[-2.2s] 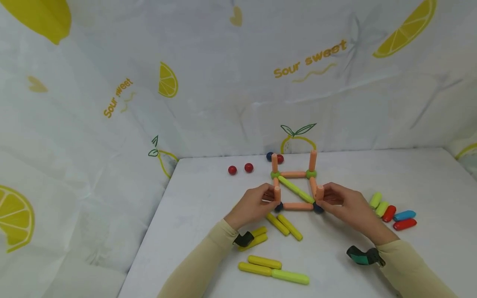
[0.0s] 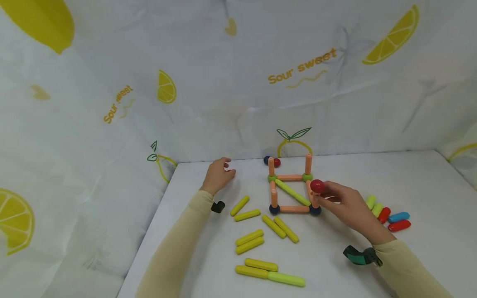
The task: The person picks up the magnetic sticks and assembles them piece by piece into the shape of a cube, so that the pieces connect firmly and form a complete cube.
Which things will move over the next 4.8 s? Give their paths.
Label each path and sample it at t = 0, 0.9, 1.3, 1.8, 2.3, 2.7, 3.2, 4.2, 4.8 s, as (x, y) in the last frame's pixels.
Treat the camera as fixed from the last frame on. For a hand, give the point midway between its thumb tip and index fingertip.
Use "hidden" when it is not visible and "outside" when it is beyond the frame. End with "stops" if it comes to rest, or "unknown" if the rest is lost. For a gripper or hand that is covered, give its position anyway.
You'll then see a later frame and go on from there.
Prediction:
yellow magnetic stick: (247, 215) (247, 215) (247, 215) (247, 215) (249, 214) (259, 190) (299, 181) (296, 185) (294, 184)
left hand: (240, 165) (277, 185) (280, 188) (278, 187) (254, 216) (266, 198) (303, 186) (288, 179) (245, 204)
right hand: (319, 196) (319, 195) (320, 195) (318, 189) (320, 187) (321, 186) (322, 185) (323, 184) (395, 220)

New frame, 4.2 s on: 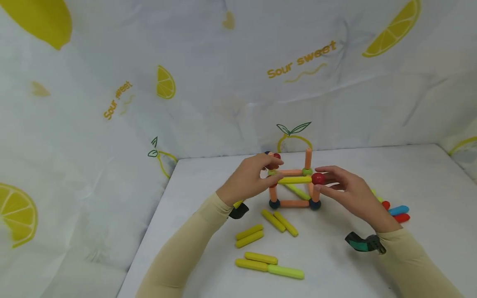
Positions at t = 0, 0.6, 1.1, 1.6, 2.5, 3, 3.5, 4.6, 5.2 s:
yellow magnetic stick: (238, 204) (240, 200) (245, 202) (256, 217) (275, 207) (291, 199) (288, 192) (286, 188) (286, 189)
short red magnetic stick: (401, 219) (401, 219) (395, 223) (298, 220) (301, 214) (314, 211) (307, 205) (302, 198) (302, 199)
left hand: (287, 174) (245, 200) (252, 206) (269, 220) (287, 209) (304, 203) (301, 197) (297, 193) (273, 199)
right hand: (323, 179) (394, 214) (395, 227) (301, 223) (300, 215) (319, 207) (321, 198) (316, 202) (320, 171)

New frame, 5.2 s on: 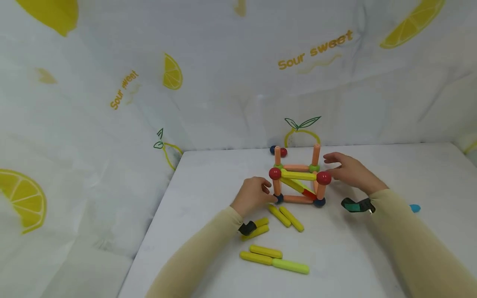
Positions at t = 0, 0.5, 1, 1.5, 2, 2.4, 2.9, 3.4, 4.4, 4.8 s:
magnetic cube frame: (298, 180) (302, 178) (296, 176) (273, 176) stops
red magnetic ball: (323, 178) (321, 182) (288, 179) (250, 174) stops
red magnetic ball: (275, 173) (277, 164) (273, 148) (253, 144) stops
red magnetic ball: (283, 152) (283, 152) (283, 152) (283, 152) (283, 152) (281, 153) (285, 151) (307, 164) (295, 174) (294, 174)
yellow magnetic stick: (299, 175) (298, 172) (279, 162) (250, 158) stops
short red magnetic stick: (309, 195) (308, 195) (282, 188) hidden hidden hidden hidden hidden hidden hidden
yellow magnetic stick: (279, 215) (279, 215) (279, 215) (279, 215) (279, 215) (277, 219) (273, 219) (274, 222) (277, 173) (274, 174)
left hand: (280, 195) (283, 191) (275, 174) (257, 169) (266, 215) (280, 221) (278, 221) (278, 223) (281, 180) (278, 178)
right hand: (329, 168) (333, 175) (330, 191) (300, 196) (309, 162) (291, 150) (292, 150) (313, 163) (299, 176) (299, 177)

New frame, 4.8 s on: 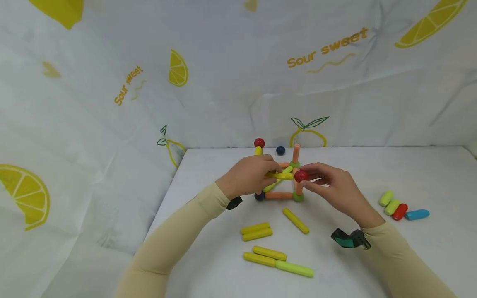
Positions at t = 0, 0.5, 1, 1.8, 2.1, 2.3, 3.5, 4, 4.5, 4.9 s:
yellow magnetic stick: (255, 228) (255, 228) (255, 228) (257, 227) (265, 219) (268, 217) (276, 202) (275, 199) (272, 187) (270, 184)
short blue magnetic stick: (417, 214) (417, 214) (417, 214) (417, 214) (413, 216) (375, 211) (294, 211) (296, 210) (291, 199) (289, 195)
left hand: (284, 179) (285, 178) (269, 211) (263, 230) (274, 223) (277, 220) (284, 205) (289, 202) (283, 191) (281, 187)
right hand: (306, 178) (306, 177) (318, 175) (426, 218) (417, 219) (380, 214) (299, 216) (300, 212) (310, 185) (303, 189)

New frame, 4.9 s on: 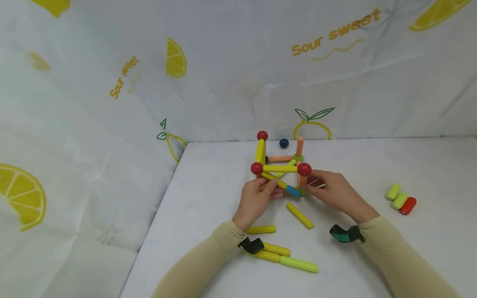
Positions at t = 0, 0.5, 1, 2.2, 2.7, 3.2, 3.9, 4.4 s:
red magnetic ball: (257, 168) (257, 168) (257, 168) (254, 141) stops
red magnetic ball: (262, 136) (262, 136) (262, 136) (295, 137) stops
red magnetic ball: (304, 170) (304, 170) (304, 170) (257, 174) stops
dark blue magnetic ball: (284, 143) (284, 143) (284, 143) (284, 143) (284, 143) (287, 149) (310, 168) (302, 173)
yellow magnetic stick: (260, 151) (260, 151) (260, 151) (274, 139) stops
yellow magnetic stick: (280, 169) (280, 169) (280, 169) (254, 155) stops
yellow magnetic stick: (274, 180) (273, 178) (273, 176) (260, 158) hidden hidden hidden hidden
short blue magnetic stick: (294, 191) (291, 188) (290, 184) hidden (261, 180) stops
left hand: (285, 182) (283, 180) (282, 188) (259, 166) (257, 187) (265, 232) (265, 235) (268, 232)
right hand: (308, 184) (304, 189) (304, 190) (314, 190) (304, 142) (297, 147) (319, 169) (310, 174)

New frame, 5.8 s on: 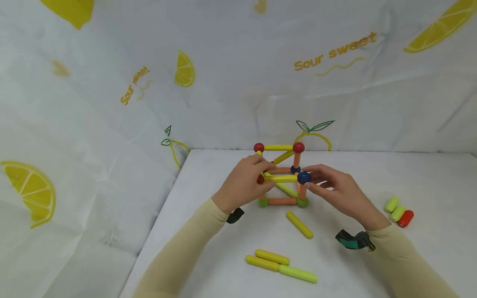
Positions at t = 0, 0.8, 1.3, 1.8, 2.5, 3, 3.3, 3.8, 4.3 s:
long lime green magnetic stick: (298, 274) (298, 274) (298, 274) (298, 270) (301, 258) (288, 216) stops
short lime green magnetic stick: (397, 214) (397, 214) (397, 214) (398, 213) (393, 215) (323, 212) (315, 213) (312, 216) (303, 221)
left hand: (281, 179) (266, 178) (286, 253) (294, 273) (299, 261) (291, 219) (290, 212) (295, 214) (298, 215)
right hand: (310, 180) (314, 181) (397, 205) (409, 212) (397, 220) (325, 214) (315, 216) (313, 218) (304, 222)

